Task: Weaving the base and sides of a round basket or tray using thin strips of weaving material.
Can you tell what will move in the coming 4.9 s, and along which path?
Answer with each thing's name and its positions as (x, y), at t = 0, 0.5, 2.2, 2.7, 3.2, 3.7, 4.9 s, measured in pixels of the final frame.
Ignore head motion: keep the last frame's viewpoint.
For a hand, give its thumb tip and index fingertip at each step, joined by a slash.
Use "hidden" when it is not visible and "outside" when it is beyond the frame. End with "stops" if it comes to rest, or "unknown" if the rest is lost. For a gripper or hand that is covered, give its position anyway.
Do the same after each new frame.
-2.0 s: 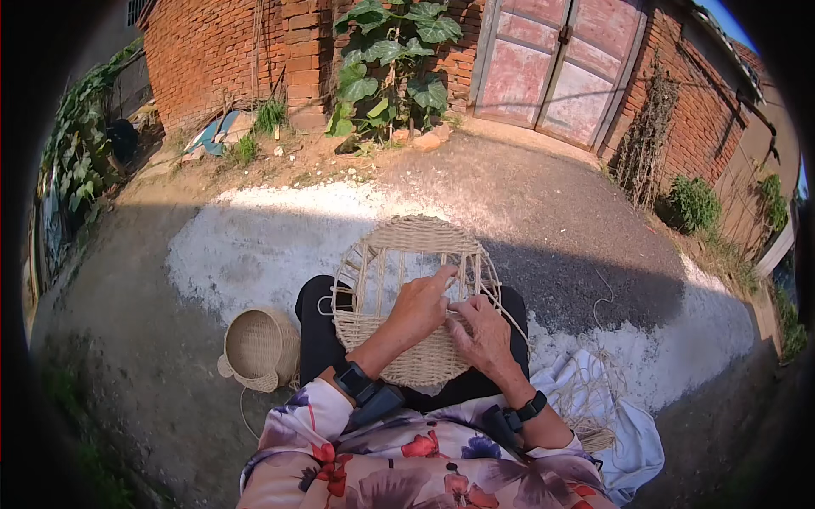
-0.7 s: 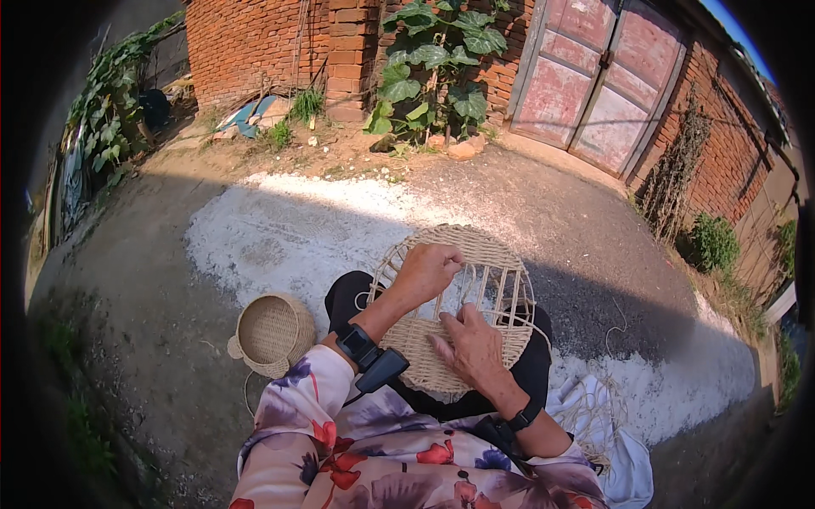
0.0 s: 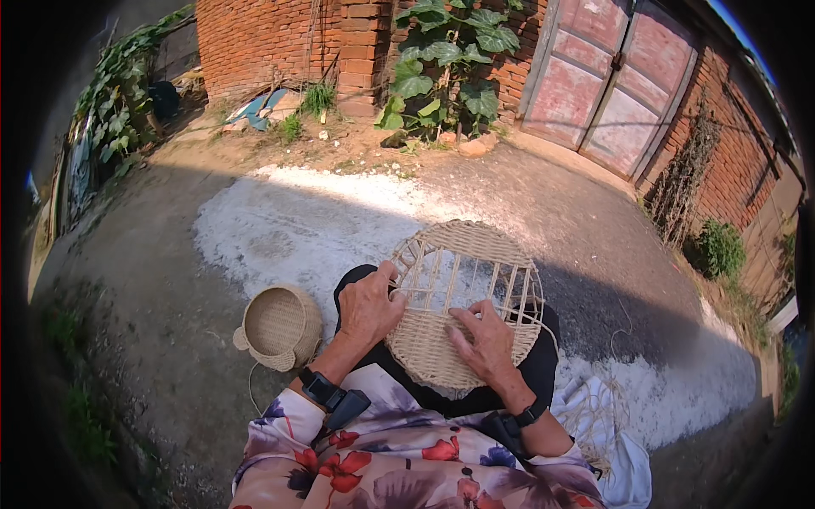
long thin weaving strip: (410, 291) (417, 293) (369, 284) (398, 260) (359, 293) (313, 267) (287, 256)
left hand: (392, 291)/(391, 275) (408, 297)/(412, 286) (361, 283)/(356, 265) (396, 287)/(399, 276) (357, 270)/(351, 256) (296, 259)/(292, 247) (266, 257)/(260, 258)
right hand: (452, 332)/(456, 314) (434, 328)/(425, 307) (419, 332)/(417, 309) (425, 333)/(423, 312) (428, 330)/(427, 314) (430, 331)/(428, 318) (435, 331)/(432, 323)

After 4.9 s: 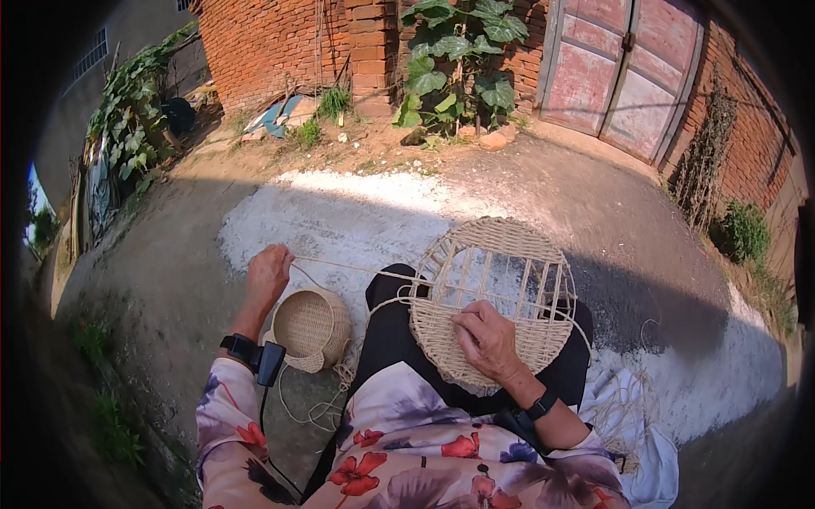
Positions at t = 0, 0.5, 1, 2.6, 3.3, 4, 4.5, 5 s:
long thin weaving strip: (312, 260) (418, 285) (300, 281) (384, 294) (406, 305) (390, 301) (421, 285) (432, 301)
left hand: (291, 262)/(286, 263) (402, 284)/(399, 281) (247, 299)/(240, 284) (412, 308)/(412, 295) (424, 300)/(415, 303) (396, 317)/(393, 326) (412, 290)/(416, 287) (415, 293)/(417, 292)
right hand: (461, 329)/(458, 321) (460, 331)/(457, 323) (483, 322)/(478, 311) (419, 316)/(412, 302) (439, 289)/(436, 282) (444, 297)/(445, 291) (428, 301)/(426, 290) (442, 304)/(448, 293)

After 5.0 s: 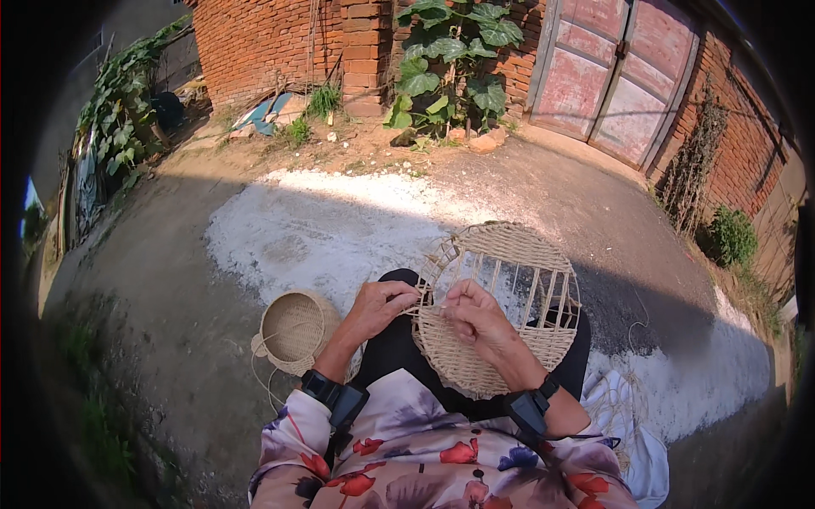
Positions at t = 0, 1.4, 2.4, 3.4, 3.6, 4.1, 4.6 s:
long thin weaving strip: (430, 305) (452, 292) (445, 303) (487, 316) (488, 305) (453, 278) (534, 324)
left hand: (412, 297)/(413, 297) (427, 302)/(429, 298) (397, 296)/(403, 292) (524, 305)/(528, 282) (552, 303)/(552, 274) (427, 301)/(426, 292) (561, 376)/(568, 360)
right hand: (442, 309)/(448, 298) (474, 291)/(478, 288) (501, 313)/(505, 311) (495, 326)/(500, 326) (499, 325)/(501, 325) stops

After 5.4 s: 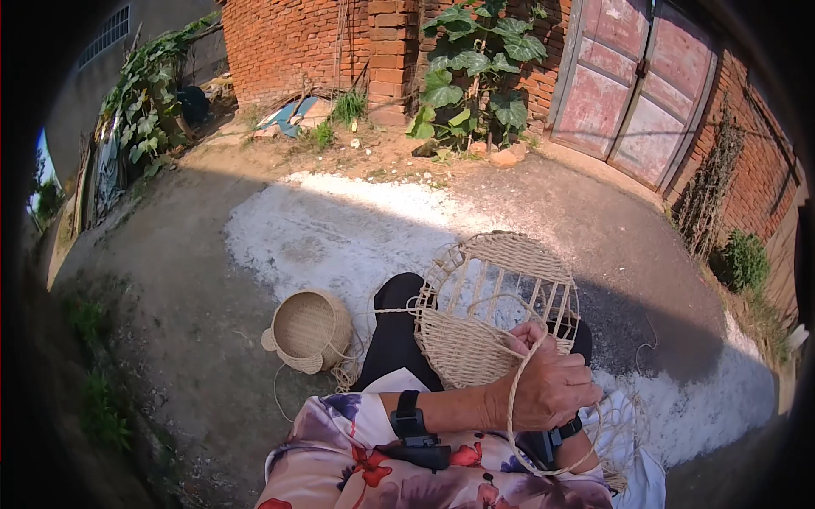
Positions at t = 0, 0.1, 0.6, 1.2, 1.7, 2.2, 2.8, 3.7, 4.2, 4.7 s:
long thin weaving strip: (522, 366) (420, 409) (388, 325) (485, 340) (515, 410) (452, 325) (506, 307) (527, 306) (509, 305) (565, 306)
left hand: (579, 404)/(597, 393) (568, 432)/(584, 424) (398, 318)/(394, 316) (504, 313)/(508, 308) (478, 382)/(475, 383) (431, 301)/(428, 298) (462, 329)/(467, 322) (498, 324)/(491, 323) (497, 334)/(498, 326) (529, 333)/(528, 330)
right hand: (508, 338)/(510, 339) (514, 342)/(516, 343) (514, 342)/(515, 342) (512, 343)/(515, 342) (513, 342)/(514, 342) (513, 344)/(515, 343) (556, 324)/(548, 329) (552, 292)/(544, 301) (522, 317)/(527, 302) (581, 314)/(580, 318)

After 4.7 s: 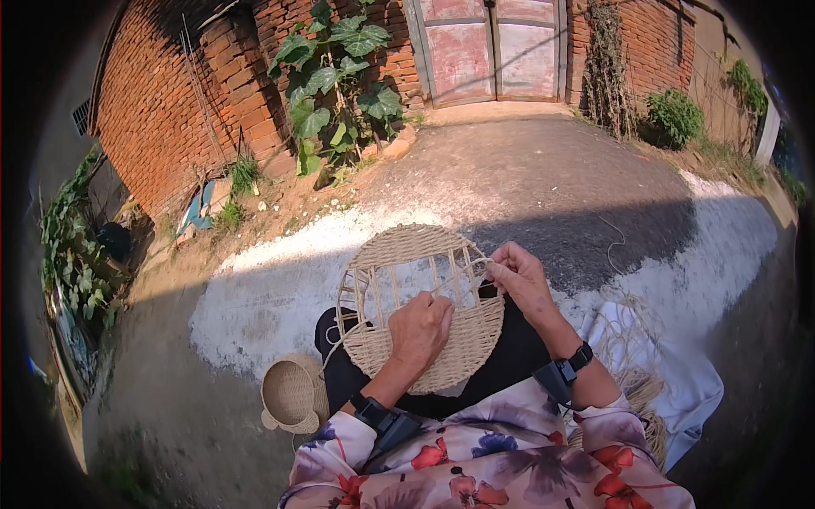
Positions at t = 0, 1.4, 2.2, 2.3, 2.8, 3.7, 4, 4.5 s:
long thin weaving strip: (469, 267) (485, 284) (546, 290) (564, 292) (495, 296) (526, 311) (503, 298) (513, 301)
left hand: (449, 311)/(446, 309) (473, 286)/(470, 283) (436, 311)/(440, 303) (438, 316)/(441, 307) (463, 313)/(467, 299) (455, 312)/(458, 294) (458, 317)/(463, 301) (481, 310)/(486, 293)
right hand: (490, 266)/(492, 270) (499, 280)/(501, 279) (588, 282)/(597, 280) (611, 292)/(621, 291) (510, 298)/(509, 291) (544, 288)/(547, 293) (512, 299)/(514, 299) (515, 307)/(522, 295)

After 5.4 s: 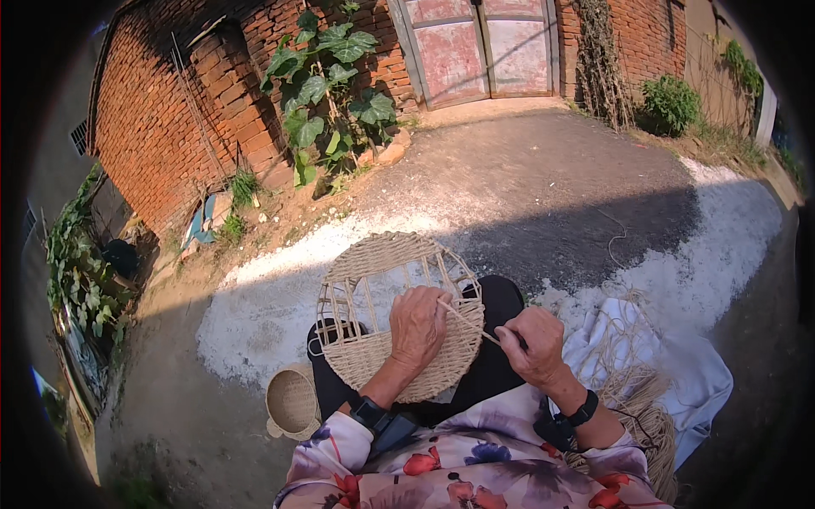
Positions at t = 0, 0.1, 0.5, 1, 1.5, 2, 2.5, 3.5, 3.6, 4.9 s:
long thin weaving strip: (471, 323) (461, 339) (458, 321) (473, 271) (437, 303) (408, 299) (396, 302) (391, 314) (391, 314) (344, 325)
left hand: (447, 300)/(443, 301) (436, 304)/(430, 307) (431, 310)/(423, 320) (444, 284)/(458, 259) (414, 311)/(423, 299) (383, 314)/(391, 311) (373, 283)/(376, 285) (374, 335)/(374, 325) (373, 336)/(373, 329) (331, 338)/(320, 327)
right hand: (496, 327)/(505, 329) (490, 338)/(500, 339) (466, 371)/(473, 351) (454, 327)/(463, 298) (456, 331)/(465, 295) (446, 318)/(434, 311) (438, 335)/(426, 312) (444, 326)/(426, 315) (441, 328)/(423, 316) (407, 336)/(393, 327)

